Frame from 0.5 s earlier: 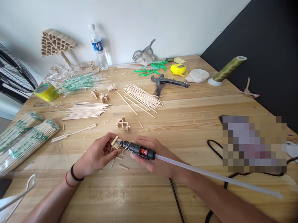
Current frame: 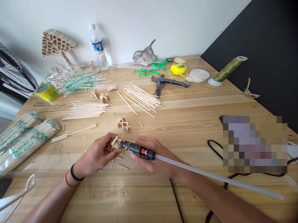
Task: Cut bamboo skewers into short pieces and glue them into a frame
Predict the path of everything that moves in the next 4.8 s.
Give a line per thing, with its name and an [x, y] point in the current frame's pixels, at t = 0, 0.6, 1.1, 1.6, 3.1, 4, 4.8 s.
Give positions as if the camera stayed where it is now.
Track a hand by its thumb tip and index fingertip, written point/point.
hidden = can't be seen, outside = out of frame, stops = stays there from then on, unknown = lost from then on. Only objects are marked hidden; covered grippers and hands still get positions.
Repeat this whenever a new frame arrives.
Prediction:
right hand: [132, 154]/[139, 158] [133, 154]/[139, 158] [132, 155]/[138, 158] [133, 154]/[138, 159] [134, 152]/[136, 157] [134, 153]/[129, 152] [134, 153]/[129, 153]

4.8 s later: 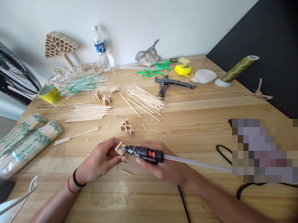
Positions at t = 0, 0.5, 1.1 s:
right hand: [139, 158]/[133, 159] [138, 159]/[134, 158] [137, 160]/[138, 164]

